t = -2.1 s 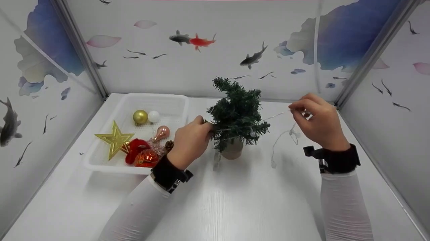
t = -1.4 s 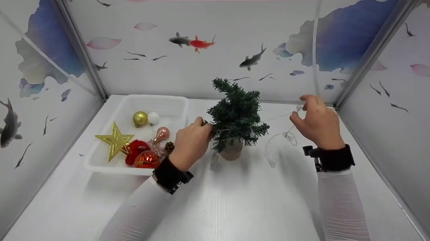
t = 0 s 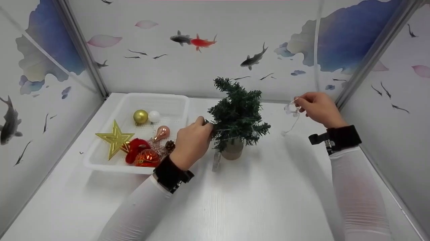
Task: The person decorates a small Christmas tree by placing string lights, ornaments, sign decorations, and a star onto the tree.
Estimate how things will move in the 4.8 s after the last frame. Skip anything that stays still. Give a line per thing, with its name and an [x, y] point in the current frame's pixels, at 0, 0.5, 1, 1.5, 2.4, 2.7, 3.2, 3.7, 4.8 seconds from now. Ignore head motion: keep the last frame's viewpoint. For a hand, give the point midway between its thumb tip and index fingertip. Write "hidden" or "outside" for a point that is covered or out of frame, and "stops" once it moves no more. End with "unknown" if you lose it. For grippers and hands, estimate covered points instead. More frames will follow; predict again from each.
clear string lights: [265, 121] [263, 121] [263, 120] [261, 121] [252, 120] [244, 114] [236, 113] [235, 113] [231, 115]
left hand: [212, 133] [212, 133] [211, 132] [213, 132] [211, 122] [209, 101] [220, 88] [226, 86] [209, 86]
right hand: [297, 102] [292, 101] [294, 96] [290, 94] [264, 75] [254, 76] [244, 79] [240, 80] [248, 92]

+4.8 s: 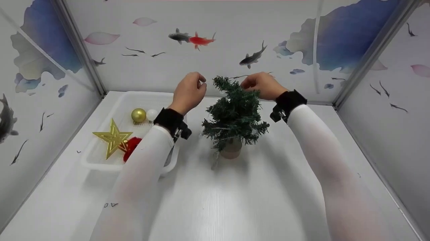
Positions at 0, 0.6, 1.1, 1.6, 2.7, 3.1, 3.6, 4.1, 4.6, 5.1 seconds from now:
clear string lights: [230, 114] [223, 115] [222, 115] [222, 118] [223, 130] [227, 129] [231, 130] [246, 126] [244, 118] [245, 119]
left hand: [208, 85] [199, 98] [198, 102] [202, 111] [224, 124] [230, 127] [233, 129] [233, 127] [223, 118] [223, 117]
right hand: [247, 91] [245, 93] [244, 95] [246, 97] [274, 95] [265, 137] [242, 167] [280, 133] [292, 120] [293, 121]

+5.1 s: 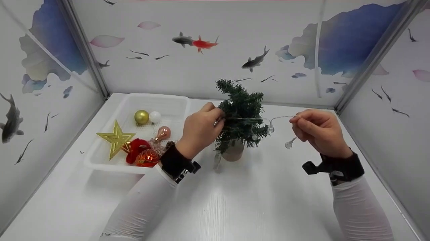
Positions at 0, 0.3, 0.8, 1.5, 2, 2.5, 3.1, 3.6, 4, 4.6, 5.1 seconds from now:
clear string lights: [247, 121] [245, 121] [246, 121] [246, 119] [244, 118] [240, 118] [235, 118] stops
left hand: [225, 120] [216, 114] [222, 112] [226, 117] [227, 118] [226, 118] [219, 105] [221, 91] [224, 92] [216, 98] [224, 106]
right hand: [295, 124] [287, 131] [293, 129] [296, 104] [284, 90] [264, 83] [241, 81] [237, 83] [235, 85] [243, 86] [246, 91]

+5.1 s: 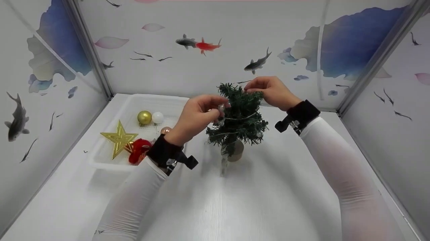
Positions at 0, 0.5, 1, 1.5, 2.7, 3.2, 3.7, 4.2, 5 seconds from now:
left hand: [226, 107] [239, 97] [243, 94] [245, 99] [241, 110] [211, 111] [183, 106] [164, 117] [167, 156]
right hand: [248, 92] [249, 97] [251, 97] [255, 98] [251, 96] [269, 99] [262, 128] [246, 139] [235, 142]

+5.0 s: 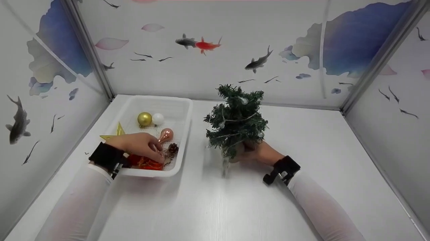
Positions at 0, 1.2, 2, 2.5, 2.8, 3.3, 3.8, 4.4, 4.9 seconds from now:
shiny red ball ornament: [151, 162] [186, 135] [211, 146] [212, 142] [213, 141] [216, 144] [217, 146] [217, 146] [218, 153]
left hand: [167, 157] [193, 129] [216, 140] [220, 133] [217, 133] [219, 139] [218, 142] [218, 143] [222, 145]
right hand: [236, 142] [239, 145] [266, 136] [275, 129] [250, 146] [233, 156] [235, 155] [234, 154] [238, 154]

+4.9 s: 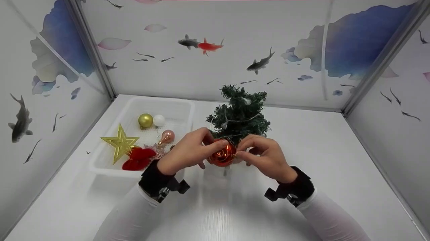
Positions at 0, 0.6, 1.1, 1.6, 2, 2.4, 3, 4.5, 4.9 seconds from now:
shiny red ball ornament: [222, 153] [231, 178] [232, 179] [234, 173] [233, 171] [233, 171] [231, 171] [235, 171] [235, 173]
left hand: [224, 146] [229, 164] [239, 167] [237, 163] [234, 159] [232, 160] stops

